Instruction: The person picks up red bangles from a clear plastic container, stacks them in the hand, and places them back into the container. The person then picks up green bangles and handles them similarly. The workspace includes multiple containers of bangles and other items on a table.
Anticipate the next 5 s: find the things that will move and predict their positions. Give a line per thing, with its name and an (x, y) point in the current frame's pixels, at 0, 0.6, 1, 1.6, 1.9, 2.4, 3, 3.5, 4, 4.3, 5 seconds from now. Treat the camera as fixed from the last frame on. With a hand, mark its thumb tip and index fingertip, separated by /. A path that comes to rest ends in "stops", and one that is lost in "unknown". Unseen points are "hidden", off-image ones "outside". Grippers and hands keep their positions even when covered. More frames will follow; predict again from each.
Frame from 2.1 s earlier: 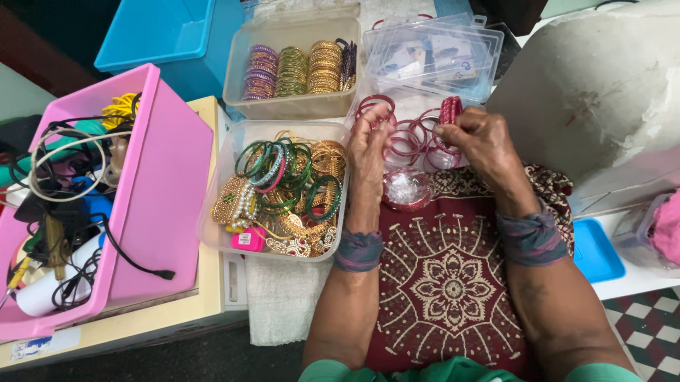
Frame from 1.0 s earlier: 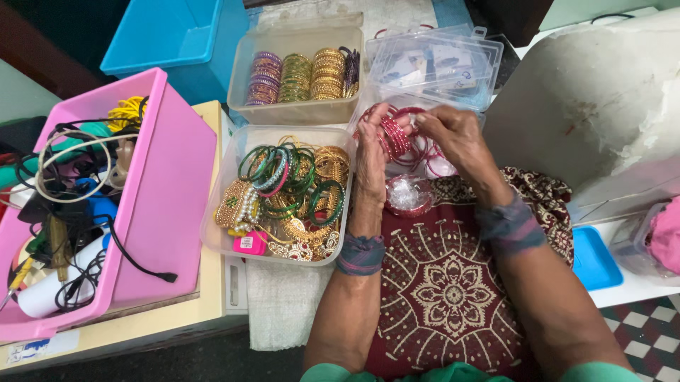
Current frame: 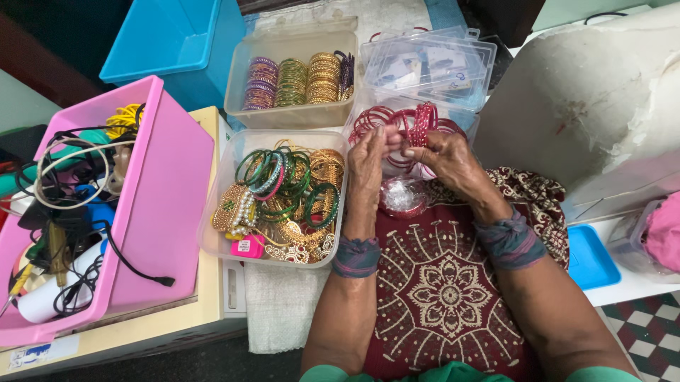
stack of red dotted bangles: (423, 124) (414, 129) (420, 135) (400, 119) (403, 116) (430, 121) (406, 135) (395, 127) (419, 131) (416, 127) (464, 98)
left hand: (382, 128)/(394, 126) (405, 146)/(409, 144) (412, 150)/(417, 150) (395, 138)/(399, 129) (402, 139)/(400, 147) (435, 162)/(428, 142) (387, 135)/(409, 135) (404, 144)/(406, 140) (429, 165)/(410, 164) (432, 169)/(430, 156) (367, 127)/(377, 121)
right hand: (409, 152)/(420, 154) (405, 171)/(412, 158) (404, 173)/(405, 168) (404, 162)/(399, 137) (440, 120)/(422, 127) (434, 135)/(426, 133) (413, 159)/(408, 163) (415, 155)/(406, 147) (435, 134)/(427, 140) (426, 145)/(421, 144) (452, 122)/(455, 119)

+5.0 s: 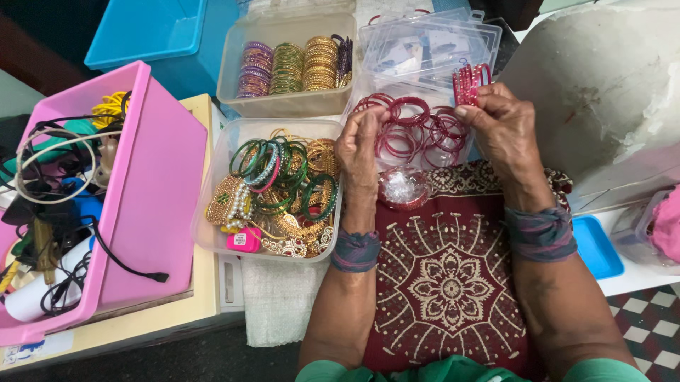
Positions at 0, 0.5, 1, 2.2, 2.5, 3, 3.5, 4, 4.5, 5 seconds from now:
stack of red dotted bangles: (470, 87) (406, 120) (383, 145) hidden hidden hidden hidden hidden hidden hidden
plastic-wrapped red bangle bundle: (403, 188) (403, 188) (403, 188) (398, 209) (403, 203) (413, 159) (414, 162) (414, 164) (412, 160) (415, 158)
clear hinged box of red bangles: (412, 127) (412, 127) (412, 127) (412, 127) (412, 127) (412, 127) (412, 127) (409, 121) (409, 119) (413, 108)
left hand: (369, 118)/(379, 111) (358, 118)/(376, 110) (345, 123)/(370, 110) (366, 119)/(374, 108) (386, 123)/(389, 116) (407, 136)/(397, 123) (406, 141)/(399, 130) (408, 142)/(403, 131) (405, 138)/(396, 128) (406, 137)/(398, 123)
right hand: (457, 113)/(460, 109) (415, 145)/(412, 142) (399, 162)/(392, 154) (399, 194)/(397, 182) (410, 187)/(402, 174) (431, 140)/(433, 139) (453, 79)/(470, 65) (476, 47)/(499, 53) (494, 9)/(505, 28) outside

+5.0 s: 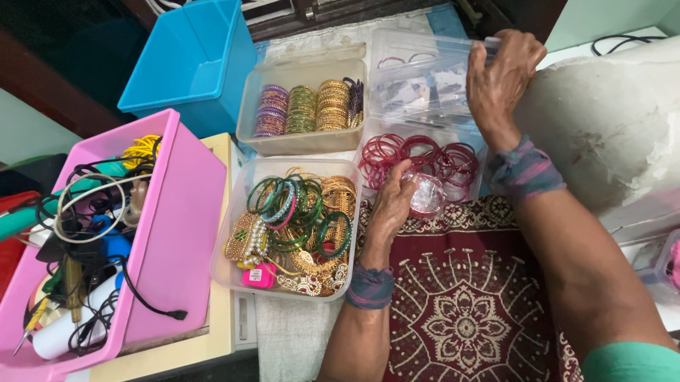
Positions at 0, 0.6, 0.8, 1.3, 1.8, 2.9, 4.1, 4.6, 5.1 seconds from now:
clear box with printed cards: (428, 91) (428, 91) (428, 91) (426, 90) (426, 88) (319, 75) (308, 88) stops
single thin red bangle: (392, 64) (392, 64) (392, 64) (392, 64) (392, 64) (392, 64) (392, 64) (405, 66) (402, 100)
single thin red bangle: (423, 59) (423, 59) (423, 59) (423, 59) (423, 59) (423, 59) (430, 58) (433, 77) (440, 114)
left hand: (416, 176)/(408, 161) (417, 173)/(405, 157) (416, 176)/(403, 158) (415, 178)/(404, 163) (416, 180)/(406, 159) (420, 186)/(421, 174) (422, 178)/(418, 173) (423, 180)/(420, 171) (426, 182)/(419, 156)
right hand: (480, 46)/(497, 40) (449, 186)/(458, 158) (470, 103)/(471, 102) (469, 73)/(476, 78) (487, 73)/(484, 83) (379, 44)/(373, 45) (422, 74)/(415, 61) (415, 74)/(413, 72) unknown

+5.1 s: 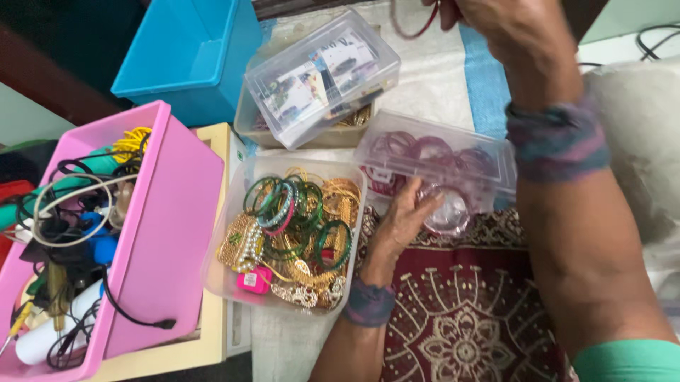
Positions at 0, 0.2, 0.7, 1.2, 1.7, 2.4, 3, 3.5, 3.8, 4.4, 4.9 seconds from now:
plastic-wrapped red bangle bundle: (445, 210) (442, 216) (419, 191) (417, 196) (416, 192) (375, 186) (394, 188) (424, 181) stops
single thin red bangle: (425, 101) (430, 199) (483, 161) (461, 131) (479, 103) (441, 156) hidden hidden hidden hidden hidden
single thin red bangle: (463, 128) (469, 166) hidden hidden hidden hidden hidden hidden hidden hidden hidden
left hand: (441, 196)/(435, 167) (439, 198)/(424, 160) (409, 183)/(389, 145) (408, 187)/(386, 151) (403, 184)/(383, 152) (352, 196)/(322, 167) (372, 190)/(346, 158) (410, 193)/(378, 148) (413, 190)/(376, 151) (414, 180)/(398, 154) (392, 174)/(423, 174)

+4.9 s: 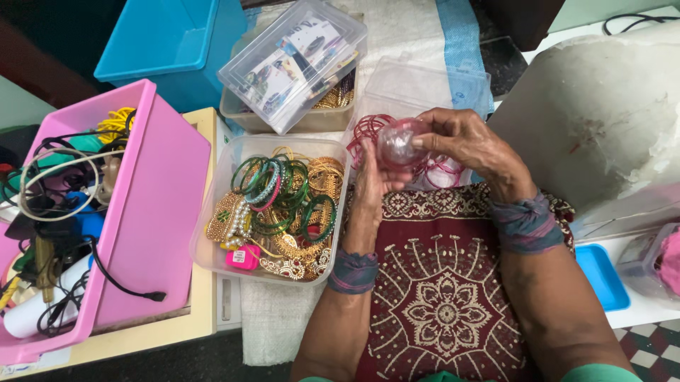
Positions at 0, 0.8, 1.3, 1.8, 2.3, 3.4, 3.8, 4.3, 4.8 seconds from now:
plastic-wrapped red bangle bundle: (403, 143) (434, 103) (448, 124) (459, 140) stops
pink, silver and green bangle bunch: (266, 184) (266, 184) (266, 184) (266, 184) (266, 184) (269, 179) (291, 164) (415, 128) (393, 134)
left hand: (368, 141)/(400, 141) (372, 140)/(365, 121) (349, 142)/(357, 126) (358, 145)/(367, 131) (403, 152)/(392, 134) (408, 160)/(402, 145) (402, 149)/(401, 145) (387, 143)/(398, 143) (408, 154)/(409, 138)
right hand: (417, 144)/(410, 133) (436, 115)/(443, 103) (436, 140)/(445, 134) (413, 156)/(408, 142) (418, 110)/(426, 87) (283, 183)/(284, 181) (297, 164)/(295, 161) (417, 135)/(416, 135) (401, 166)/(398, 156)

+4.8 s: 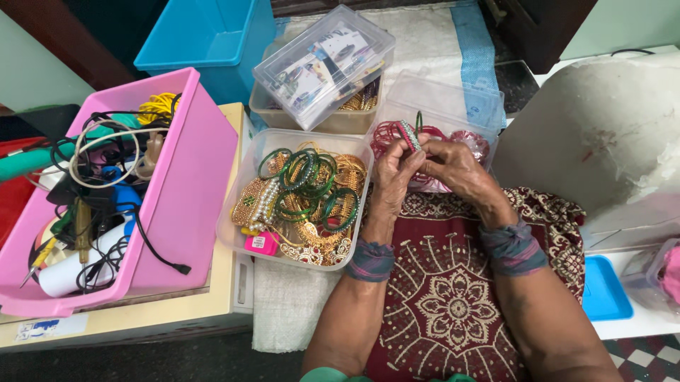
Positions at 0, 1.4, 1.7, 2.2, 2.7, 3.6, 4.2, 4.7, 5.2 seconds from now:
pink, silver and green bangle bunch: (409, 135) (418, 142) (415, 141) (417, 142) (424, 141) (407, 142) (403, 137) (395, 139) (397, 141)
bunch of green bangles: (288, 167) (265, 165) (284, 165) (286, 169) (289, 146) (430, 134) (422, 136) (426, 136) (421, 136)
left hand: (422, 153)/(424, 139) (431, 157)/(434, 155) (430, 157)/(432, 154) (431, 163)/(431, 158) (430, 159)/(431, 152) (415, 148)/(419, 144) (417, 152)/(420, 138) (410, 149)/(412, 137) (417, 151)/(419, 139)
right hand: (415, 165)/(413, 156) (276, 175)/(275, 174) (307, 143)/(302, 142) (315, 186)/(314, 179) (310, 155)/(311, 150) (430, 144)/(428, 142) (424, 156)/(413, 148) (428, 150)/(414, 139) (428, 151)/(423, 148)

